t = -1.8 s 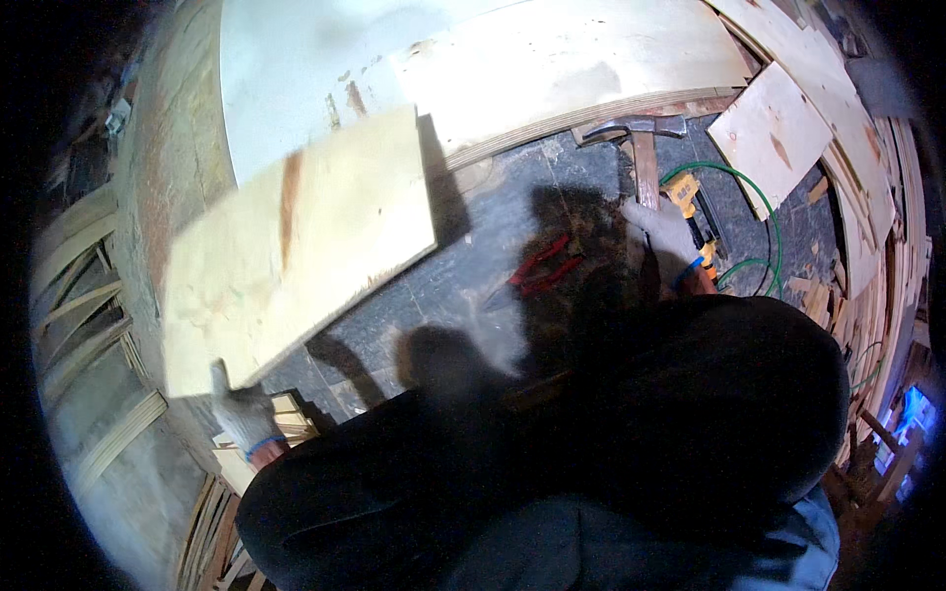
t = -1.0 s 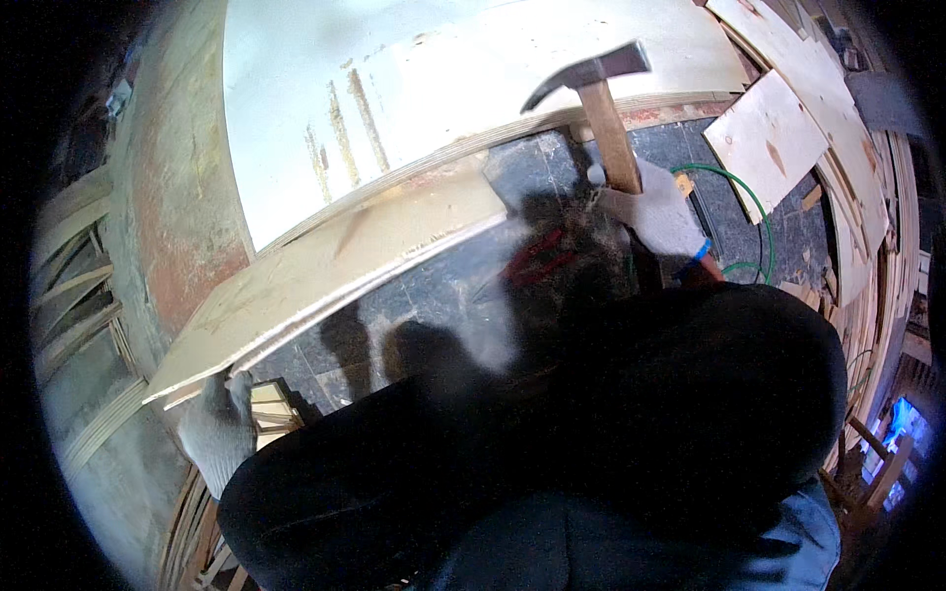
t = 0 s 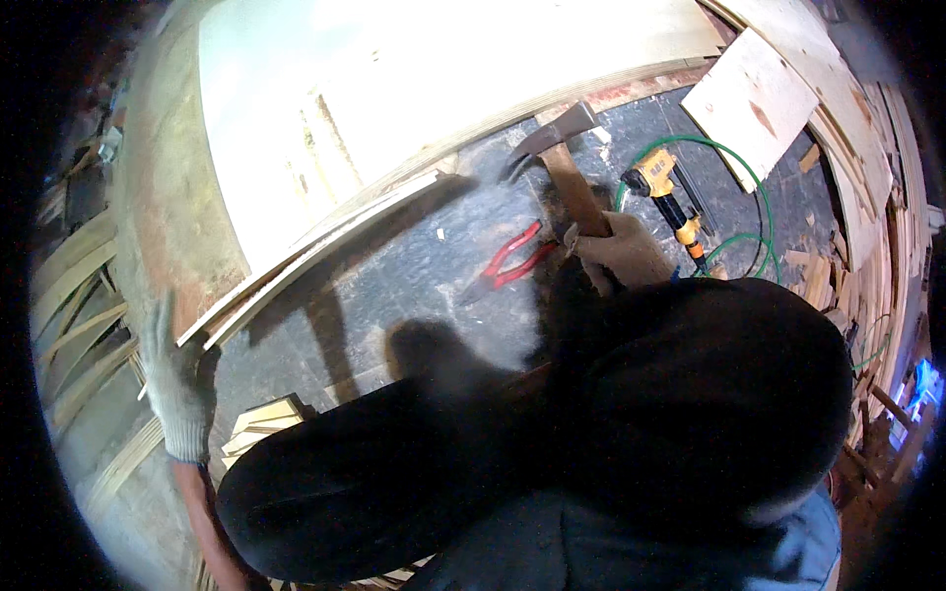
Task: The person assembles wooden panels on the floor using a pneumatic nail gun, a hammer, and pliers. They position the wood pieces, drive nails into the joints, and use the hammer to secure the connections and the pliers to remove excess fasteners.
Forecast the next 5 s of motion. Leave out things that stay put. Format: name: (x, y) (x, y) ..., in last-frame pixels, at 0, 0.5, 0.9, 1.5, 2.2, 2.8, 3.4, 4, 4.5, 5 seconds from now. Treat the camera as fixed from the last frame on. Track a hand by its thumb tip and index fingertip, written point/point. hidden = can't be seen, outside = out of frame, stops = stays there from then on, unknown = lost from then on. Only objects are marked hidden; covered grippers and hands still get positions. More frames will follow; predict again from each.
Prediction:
claw hammer with wooden handle: (569, 180) (612, 152) (628, 140) (624, 181) (563, 176) (617, 106) (627, 174) (623, 170) (610, 176) (589, 136)
plywood panel with brown streak and circle mark: (307, 247) (325, 188) (375, 208) (424, 234) (446, 203) (402, 138) (376, 147) (403, 233) (410, 238) (413, 230)
tapered plywood panel with dark knots: (325, 251) (387, 254) (420, 249) (439, 260) (436, 240) (402, 239) (351, 243) (159, 267) (215, 195) (215, 195)
left hand: (201, 353)/(191, 333) (274, 276)/(263, 266) (307, 304)/(289, 298) (335, 351)/(319, 313) (322, 323)/(318, 299) (287, 247)/(275, 236) (238, 274)/(243, 285) (80, 222)/(85, 231) (254, 335)/(255, 334) (270, 333)/(289, 323)
right hand: (570, 240)/(580, 252) (609, 219)/(615, 230) (624, 227)/(624, 213) (623, 261)/(631, 234) (554, 262)/(561, 241) (583, 158)/(594, 167) (633, 214)/(649, 207) (620, 213)/(635, 204) (607, 225)/(625, 210) (558, 165)/(579, 157)

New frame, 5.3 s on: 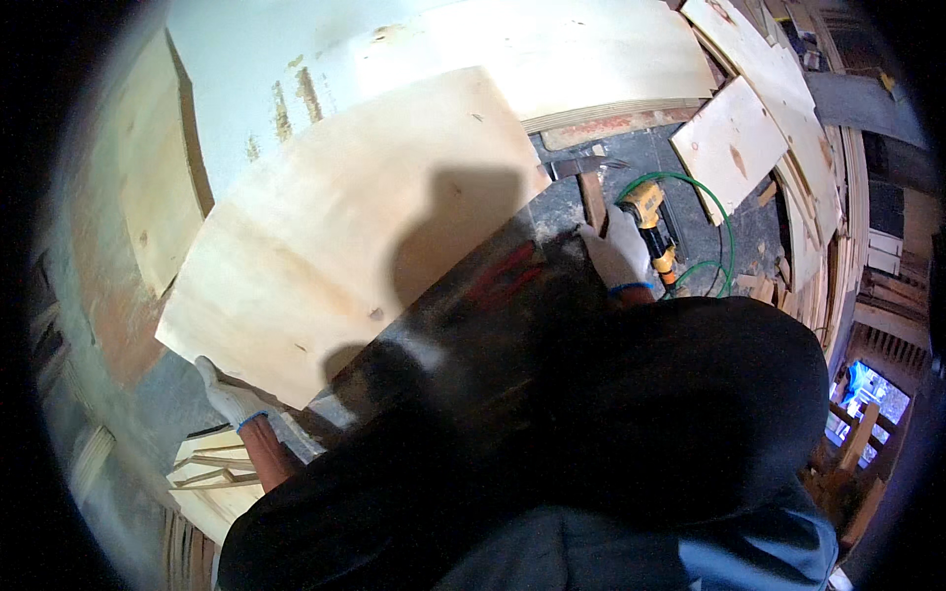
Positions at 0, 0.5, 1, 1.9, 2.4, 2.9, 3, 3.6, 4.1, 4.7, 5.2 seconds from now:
claw hammer with wooden handle: (591, 195) (598, 199) (552, 174) (439, 168) (436, 168) (473, 143) (494, 146) (563, 127) (500, 168) (454, 185) (461, 195)
plywood panel with brown streak and circle mark: (355, 233) (313, 302) (319, 303) (322, 305) (322, 305) (314, 304) (312, 303) (296, 165) (332, 132) (332, 150) (342, 154)
left hand: (199, 358)/(213, 343) (199, 436)/(209, 423) (206, 430)/(219, 419) (210, 431)/(222, 419) (209, 429)/(221, 418) (208, 439)/(220, 423) (205, 440)/(216, 423) (239, 294)/(252, 272) (307, 221)/(329, 219) (318, 232)/(334, 221) (312, 233)/(339, 222)
right hand: (589, 226)/(608, 214) (590, 232)/(611, 225) (555, 239)/(564, 214) (480, 202)/(484, 187) (482, 200)/(487, 188) (502, 213)/(514, 213) (514, 216)/(525, 221) (550, 193)/(562, 203) (521, 235)/(530, 242) (501, 249)/(512, 252) (515, 256)/(526, 257)

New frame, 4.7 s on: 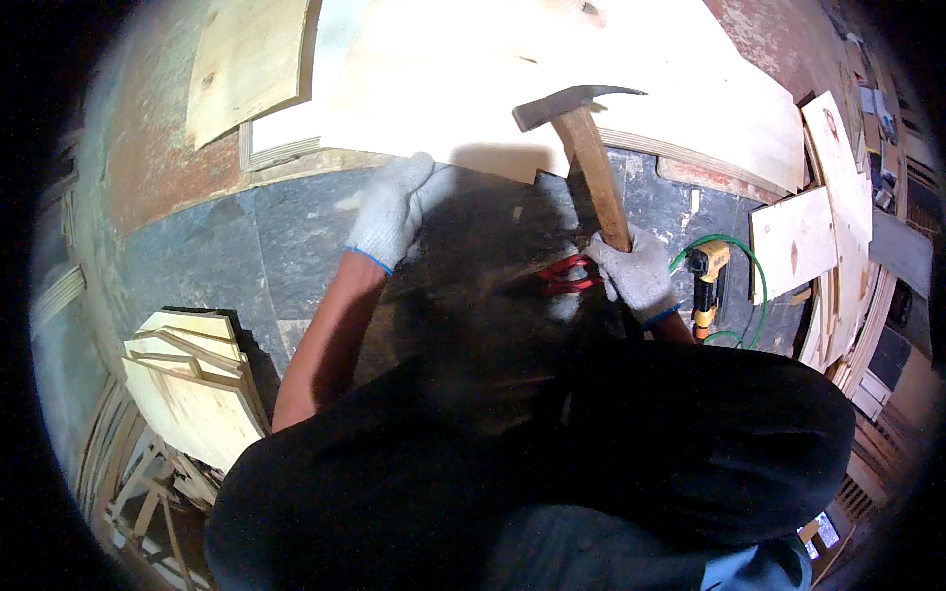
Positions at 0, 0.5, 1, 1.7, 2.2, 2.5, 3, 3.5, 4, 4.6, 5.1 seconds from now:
claw hammer with wooden handle: (590, 165) (589, 178) (566, 205) (576, 206) (580, 210) (533, 265) (519, 318) stops
red-handled pliers: (559, 276) (559, 276) (559, 276) (559, 276) (559, 276) (559, 276) (551, 274) (594, 278) (448, 206) (420, 181) (388, 168)
plywood panel with brown streak and circle mark: (466, 74) (482, 83) (479, 87) (517, 59) stops
tapered plywood panel with dark knots: (248, 56) (248, 56) (248, 56) (248, 56) (261, 39) (307, 69) (308, 67) (313, 62) (313, 62) (311, 69) (309, 58)
left hand: (411, 148)/(427, 146) (407, 146)/(435, 148) (384, 135)/(409, 131) (281, 135)/(304, 126) (297, 88)/(312, 82) (357, 109)/(387, 111) (330, 127)/(363, 123) (315, 190)/(347, 193) (425, 199)/(463, 204) (257, 171)/(287, 161) (259, 141)/(281, 129)
right hand: (589, 244)/(596, 250) (595, 256)/(603, 260) (563, 282)/(567, 292) (588, 291)/(587, 286) (590, 287)/(592, 283) (581, 316)/(587, 297) (590, 275)/(594, 256) (615, 293)/(625, 288) (467, 274)/(444, 263) (454, 256)/(430, 232) (461, 236)/(431, 232)

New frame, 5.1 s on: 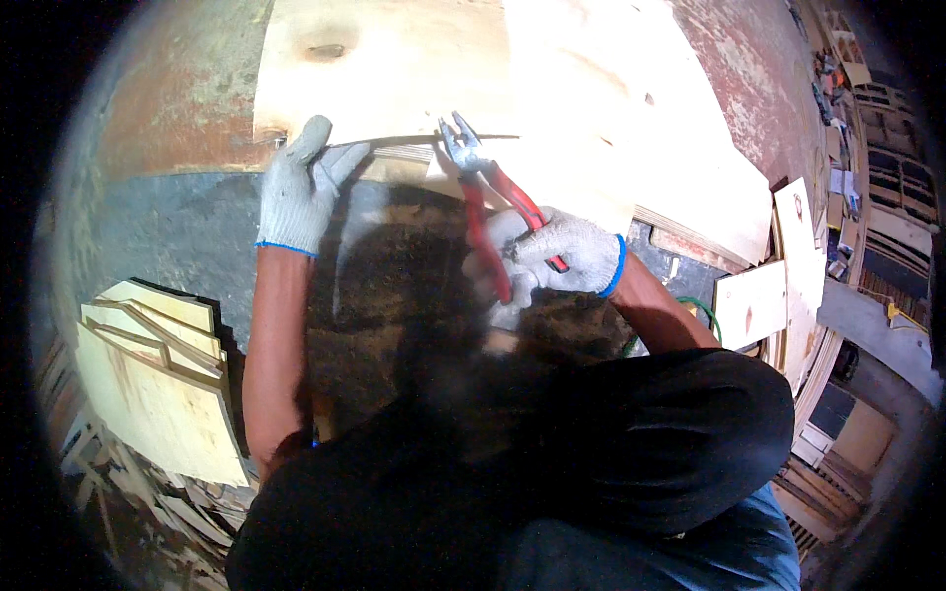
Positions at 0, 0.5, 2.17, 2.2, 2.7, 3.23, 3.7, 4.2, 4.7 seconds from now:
red-handled pliers: (485, 192) (461, 182) (572, 290) (575, 279) stops
plywood panel with brown streak and circle mark: (576, 111) (576, 111) (576, 111) (576, 111) (601, 82) outside (434, 7) (447, 3) (405, 155)
tapered plywood panel with dark knots: (384, 59) (388, 77) (344, 62) (331, 57) (166, 164) (170, 148) stops
left hand: (313, 124)/(331, 120) (305, 152)/(318, 133) (267, 194)/(272, 177) (251, 200)/(256, 181) (157, 279)/(162, 260) (223, 88)/(285, 68) (347, 135)/(357, 148) (304, 91)/(302, 106) (245, 192)/(262, 194)
right hand: (521, 264)/(485, 256) (504, 254)/(458, 236) (575, 284)/(576, 292) (585, 274)/(583, 281) (659, 200)/(645, 210) outside (524, 147)/(525, 154) (532, 109)/(533, 124) (508, 324)/(508, 337)

